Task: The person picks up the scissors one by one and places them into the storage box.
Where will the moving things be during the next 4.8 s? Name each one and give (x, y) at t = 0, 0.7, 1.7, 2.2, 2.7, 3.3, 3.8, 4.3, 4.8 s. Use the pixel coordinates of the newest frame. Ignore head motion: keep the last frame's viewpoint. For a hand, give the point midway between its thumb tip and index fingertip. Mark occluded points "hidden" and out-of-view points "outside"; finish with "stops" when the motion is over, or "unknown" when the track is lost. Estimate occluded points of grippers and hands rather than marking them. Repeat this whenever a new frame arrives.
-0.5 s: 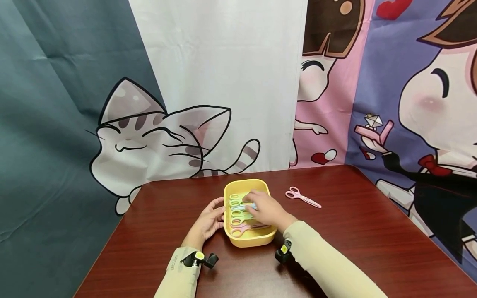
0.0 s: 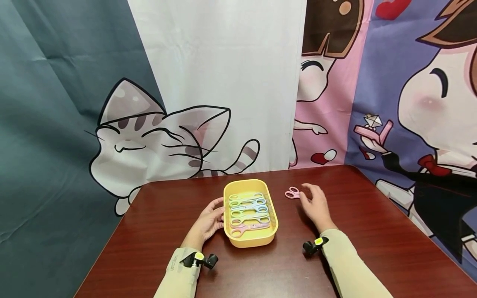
pink scissors: (300, 195) (299, 198) (293, 200) (289, 203) (288, 203) (273, 188) (248, 209) (245, 224) (245, 226)
right hand: (301, 190) (309, 192) (294, 198) (289, 204) (290, 204) (274, 189) (249, 210) (248, 225) (250, 226)

